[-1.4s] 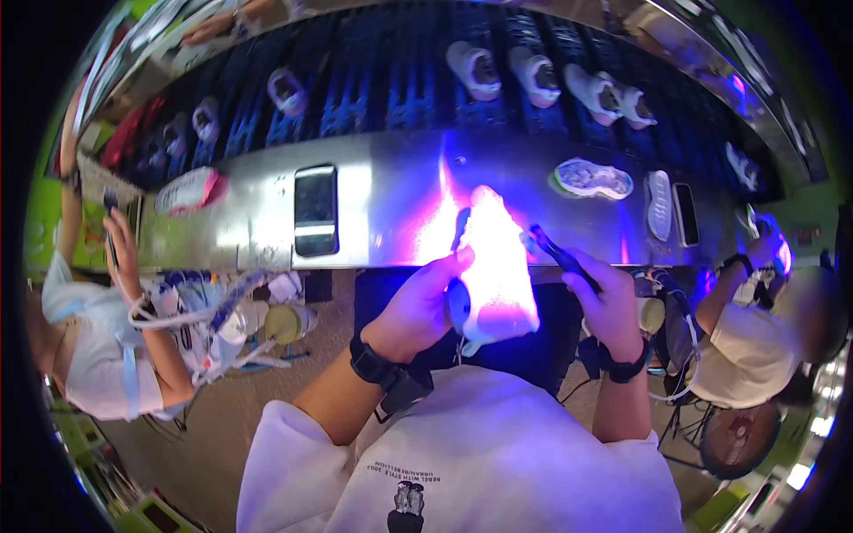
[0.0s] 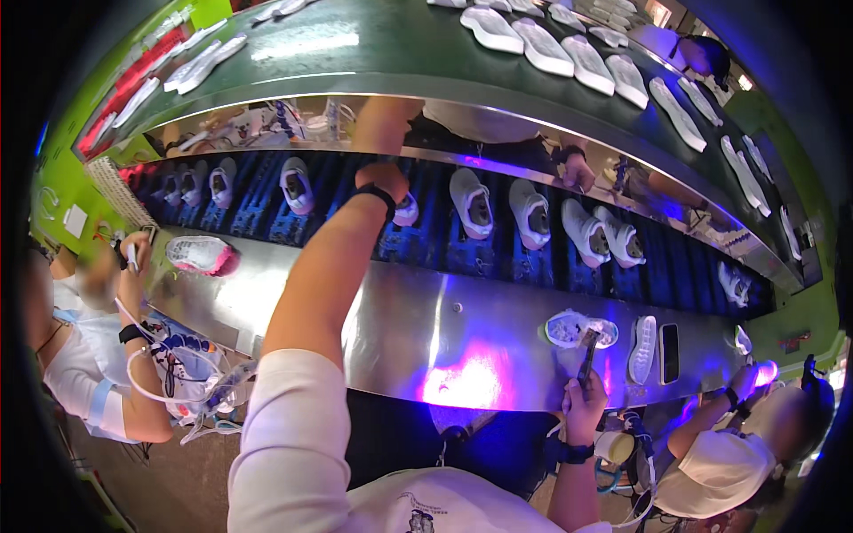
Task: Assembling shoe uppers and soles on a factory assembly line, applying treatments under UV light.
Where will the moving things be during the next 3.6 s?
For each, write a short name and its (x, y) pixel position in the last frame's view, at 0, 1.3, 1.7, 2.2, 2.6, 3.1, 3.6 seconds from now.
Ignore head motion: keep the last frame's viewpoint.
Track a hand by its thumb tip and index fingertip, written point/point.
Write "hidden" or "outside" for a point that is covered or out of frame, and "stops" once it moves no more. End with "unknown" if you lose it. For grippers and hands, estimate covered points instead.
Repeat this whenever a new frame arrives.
black-handled applicator brush: (588, 357) (591, 354) (603, 402) (575, 418) (573, 424) (579, 421) (565, 435)
white shoe upper on last: (404, 208) (409, 231) stops
white shoe upper on last: (529, 213) (491, 371) (497, 379) (518, 472) (538, 466) (552, 455) (533, 436)
left hand: (404, 175)/(394, 175) (449, 390)/(472, 346) (491, 395)/(479, 361) (486, 452)/(517, 447) (506, 452)/(534, 455) (521, 454)/(548, 452) (500, 434)/(528, 429)
right hand: (572, 381)/(578, 366) (579, 379)/(582, 362) (593, 424)/(598, 403) (570, 441)/(581, 416) (570, 444)/(578, 422) (577, 444)/(582, 422) (567, 454)/(563, 435)

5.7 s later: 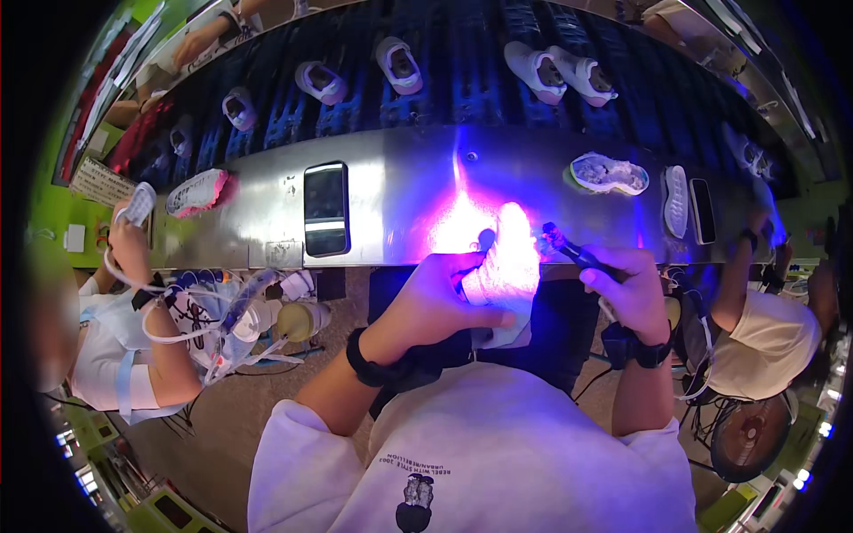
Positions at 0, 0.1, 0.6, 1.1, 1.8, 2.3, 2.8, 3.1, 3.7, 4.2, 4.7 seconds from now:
black-handled applicator brush: (576, 253) (575, 260) (581, 262) (593, 291) (598, 268) (588, 250) (569, 251) (584, 274) (570, 237) (609, 202) (617, 204)
white shoe upper on last: (507, 273) (513, 277) (534, 280) (506, 236) (511, 258) (499, 251) (489, 257) (507, 269) (504, 183) (439, 69) (428, 69)
left hand: (511, 324)/(497, 270) (520, 314)/(517, 277) (539, 300)/(533, 272) (512, 250)/(502, 228) (485, 229)/(500, 243) (467, 238)/(505, 249) (478, 270)/(527, 298) (486, 253)/(529, 263) (481, 171)/(472, 155) (449, 57)/(422, 60) (534, 77)/(525, 37)
right hand: (582, 275)/(580, 248) (579, 284)/(576, 259) (584, 284)/(583, 258) (596, 311)/(595, 285) (605, 294)/(608, 263) (600, 274)/(596, 240) (564, 268)/(565, 239) (578, 291)/(579, 263) (574, 266)/(577, 239) (601, 230)/(603, 209) (606, 230)/(610, 208)

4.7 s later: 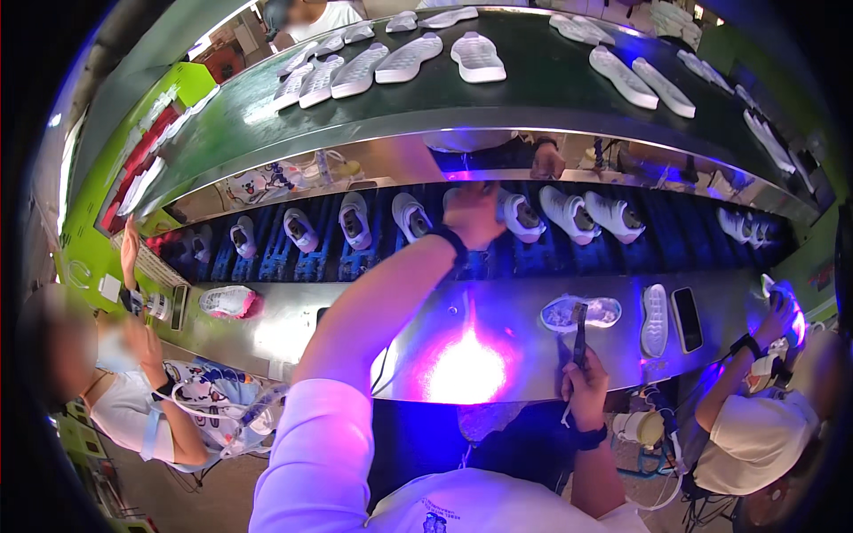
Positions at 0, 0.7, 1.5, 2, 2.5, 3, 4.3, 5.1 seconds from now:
black-handled applicator brush: (580, 338) (581, 341) (560, 396) (543, 401) (553, 397) (559, 417) (549, 399) (547, 404)
white shoe upper on last: (520, 216) (490, 322) (475, 410) (477, 442) (492, 425) (491, 407) (464, 408) (485, 421)
left hand: (500, 223)/(491, 183) (470, 369)/(499, 344) (471, 404)/(469, 371) (462, 431)/(480, 432) (478, 432)/(500, 427) (456, 402)/(491, 392) (467, 440)/(469, 390) (488, 438)/(491, 415)
right hand: (568, 365)/(573, 342) (566, 366)/(568, 351) (556, 414)/(561, 395) (544, 421)/(549, 399) (557, 420)/(562, 401) (558, 432)/(556, 413) (552, 418)/(554, 396) (552, 422)/(551, 403)

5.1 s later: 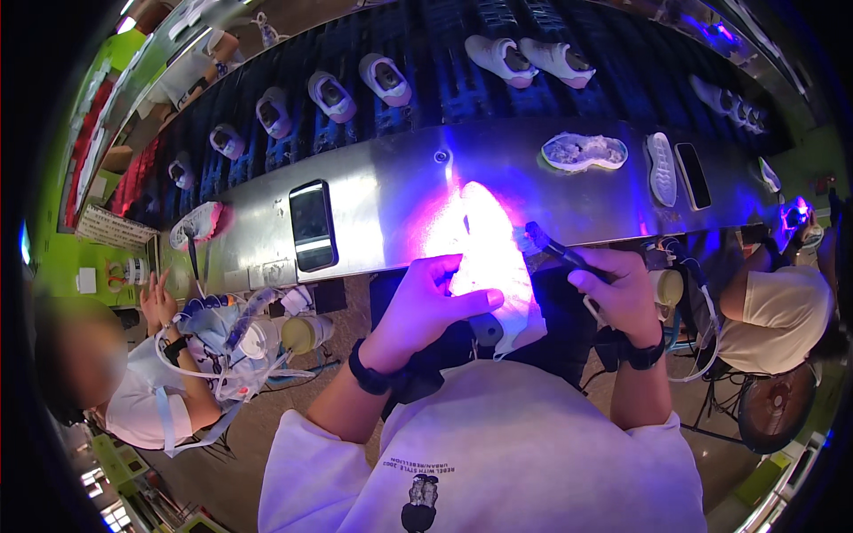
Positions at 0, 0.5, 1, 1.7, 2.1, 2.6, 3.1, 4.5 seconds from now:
black-handled applicator brush: (562, 255) (575, 254) (551, 239) (590, 276) (598, 257) (557, 227) (566, 258) (592, 216)
white shoe upper on last: (496, 269) (506, 267) (481, 256) (476, 238) (493, 245) (472, 246) (479, 262) (498, 247)
left hand: (500, 299)/(498, 271) (507, 305)/(506, 271) (478, 277)/(476, 249) (481, 253)/(473, 230) (455, 230)/(477, 243) (435, 248)/(478, 260) (437, 251)/(476, 261) (509, 293)/(486, 208)
right hand: (572, 276)/(567, 254) (581, 275)/(577, 251) (560, 264)/(554, 239) (596, 295)/(591, 271) (608, 288)/(606, 253) (571, 251)/(563, 218) (558, 278)/(557, 247) (598, 239)/(598, 206)

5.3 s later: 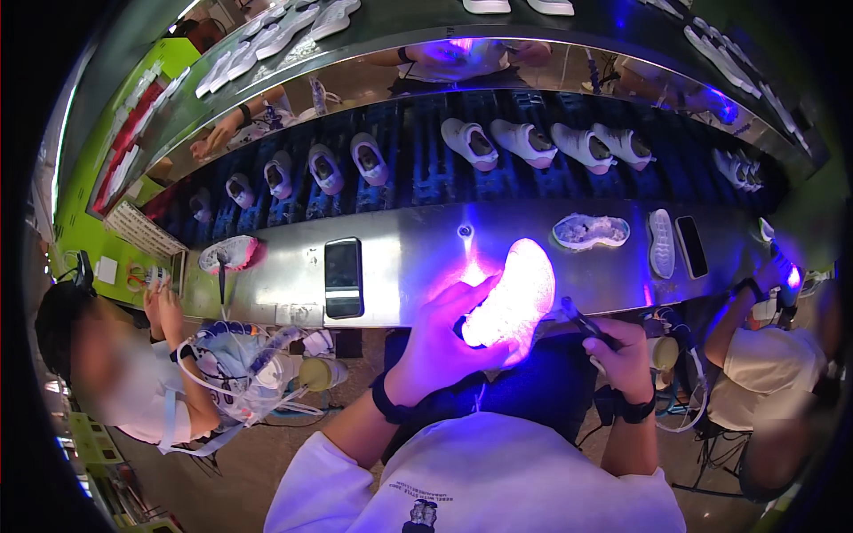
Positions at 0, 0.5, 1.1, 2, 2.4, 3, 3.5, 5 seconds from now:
black-handled applicator brush: (588, 325) (609, 342) (605, 302) (614, 254) (601, 257) (604, 256) (621, 255) (620, 336)
white shoe upper on last: (514, 301) (510, 311) (503, 233) (395, 156) stops
white shoe upper on last: (524, 143) (524, 143) (524, 143) (524, 143) (497, 135) (544, 217) (526, 239) (578, 313)
left hand: (506, 347)/(498, 278) (478, 318)/(506, 319) (493, 263)/(478, 210) (482, 145)/(472, 116) (533, 166)/(521, 139) (521, 264)/(532, 225) (522, 260)/(506, 242) (548, 328)/(574, 320)
right hand: (583, 344)/(583, 324) (607, 361)/(609, 328) (604, 327)/(603, 307) (607, 275)/(608, 259) (593, 282)/(596, 264) (597, 282)/(600, 265) (616, 283)/(615, 261) (620, 353)/(613, 326)

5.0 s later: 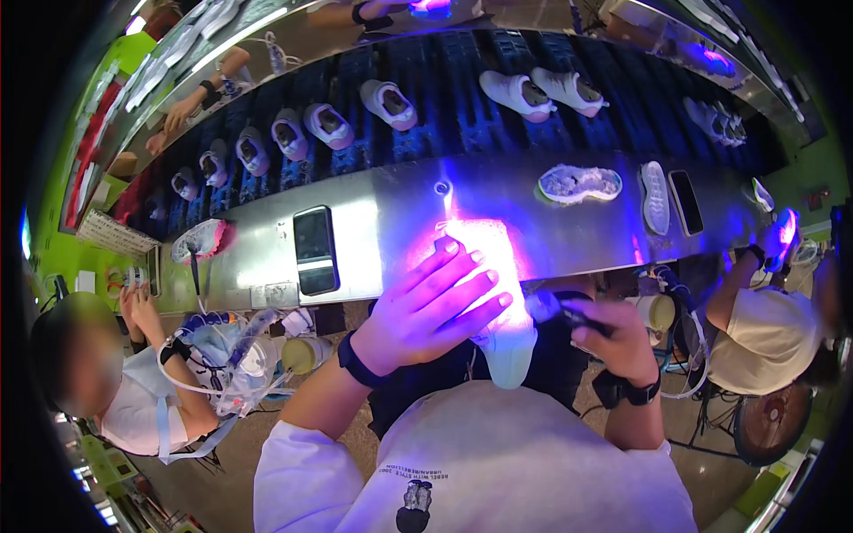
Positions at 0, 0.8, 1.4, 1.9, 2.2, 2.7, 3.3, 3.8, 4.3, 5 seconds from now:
black-handled applicator brush: (570, 314) (569, 314) (579, 308) (573, 269) (565, 263) (565, 288) (574, 303) (587, 294) (582, 275) (558, 269)
white shoe upper on last: (493, 301) (489, 283) (492, 289) (493, 289) (498, 290) (507, 298) (485, 277) (485, 265) (504, 282) (484, 281)
left hand: (475, 309)/(503, 301) (459, 298)/(486, 256) (458, 302)/(470, 257) (492, 338)/(472, 274) (504, 341)/(488, 287) (508, 324)/(507, 300) (495, 298)/(488, 278) (485, 270)/(483, 269) (467, 273)/(492, 273) (448, 278)/(486, 282)
right hand: (571, 334)/(563, 303) (570, 334)/(560, 307) (583, 328)/(576, 294) (575, 292)/(569, 260) (567, 284)/(560, 254) (569, 314)/(560, 284) (578, 322)/(567, 296) (586, 315)/(583, 283) (592, 297)/(583, 262) (568, 289)/(555, 252)

